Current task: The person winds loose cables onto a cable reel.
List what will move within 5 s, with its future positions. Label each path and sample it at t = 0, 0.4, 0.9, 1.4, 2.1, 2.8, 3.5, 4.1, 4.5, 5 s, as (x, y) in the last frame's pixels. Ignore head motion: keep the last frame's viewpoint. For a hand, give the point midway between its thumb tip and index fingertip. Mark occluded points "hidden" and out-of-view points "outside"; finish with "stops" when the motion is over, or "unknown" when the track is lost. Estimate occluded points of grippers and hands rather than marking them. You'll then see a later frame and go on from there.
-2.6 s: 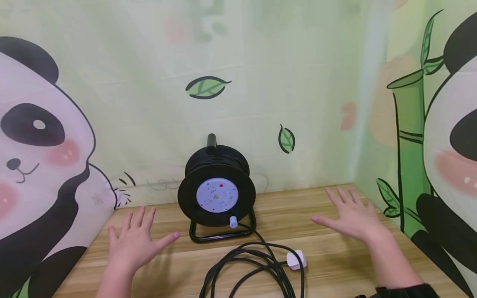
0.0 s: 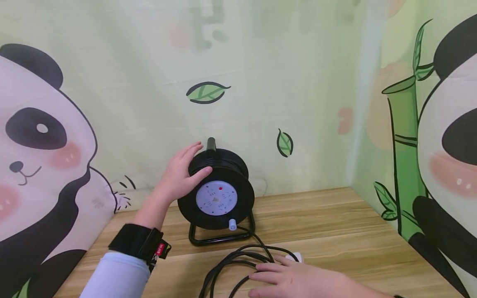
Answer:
black cable reel with blue socket face: (216, 194) (216, 194) (217, 194) (217, 194) (214, 195) (191, 204) (156, 215) (147, 219) stops
left hand: (208, 156) (207, 149) (212, 150) (215, 154) (212, 156) (190, 163) (158, 172) (152, 175) (158, 167) (153, 157)
right hand: (256, 290) (258, 294) (258, 287) (257, 289) (258, 290) (259, 289) (256, 290) (256, 296) outside outside

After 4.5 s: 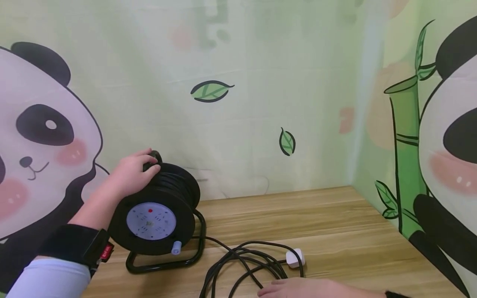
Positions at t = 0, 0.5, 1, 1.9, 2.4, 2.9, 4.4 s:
black cable with white plug: (249, 268) (249, 268) (250, 266) (277, 251) (279, 248) (275, 246) (287, 233)
left hand: (163, 164) (158, 155) (155, 158) (153, 157) (152, 157) (159, 189) (186, 234)
right hand: (261, 296) outside outside (305, 245) (300, 240) (266, 262) (291, 254)

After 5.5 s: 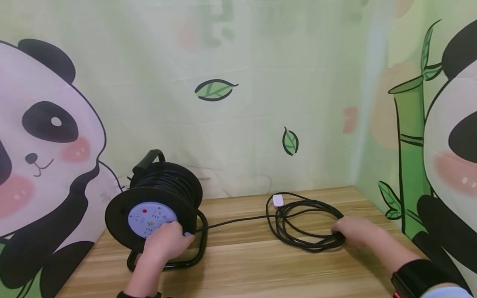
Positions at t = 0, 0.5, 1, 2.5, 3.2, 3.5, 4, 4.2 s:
right hand: (329, 232) (305, 187) (251, 186) (213, 227) (257, 203) (274, 197) stops

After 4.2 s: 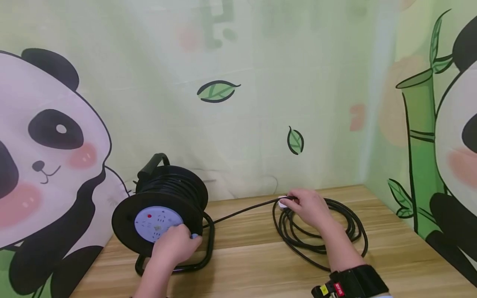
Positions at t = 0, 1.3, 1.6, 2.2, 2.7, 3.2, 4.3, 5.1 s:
left hand: (196, 237) (180, 252) (171, 255) (157, 253) (140, 247) (137, 244) stops
right hand: (279, 200) (256, 210) (248, 211) (233, 216) (219, 224) (218, 226) (288, 192) (307, 186)

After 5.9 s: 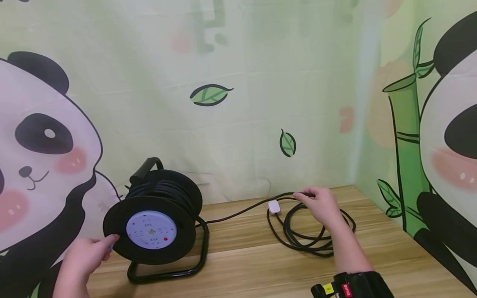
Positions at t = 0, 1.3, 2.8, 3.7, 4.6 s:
black cable with white plug: (307, 226) (312, 225) (317, 227) (313, 227) (313, 226)
left hand: (121, 237) (127, 210) (164, 204) (197, 220) (200, 224)
right hand: (288, 192) (262, 202) (236, 216) (215, 230) (221, 229)

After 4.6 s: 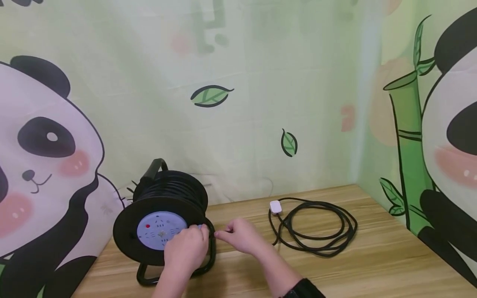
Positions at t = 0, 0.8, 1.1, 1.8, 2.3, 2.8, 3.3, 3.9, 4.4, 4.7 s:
black cable with white plug: (315, 226) (323, 231) (323, 231) (323, 231) (324, 232) (327, 232) (332, 232) (331, 234) (321, 238) (309, 239)
left hand: (203, 225) (202, 230) (203, 230) (202, 230) (201, 234) (197, 242) (190, 250) (176, 259) (158, 259) (144, 256)
right hand: (223, 230) (269, 204) (285, 199) (288, 197) (281, 201) (270, 204) (259, 207) (246, 211) (231, 216) (218, 220)

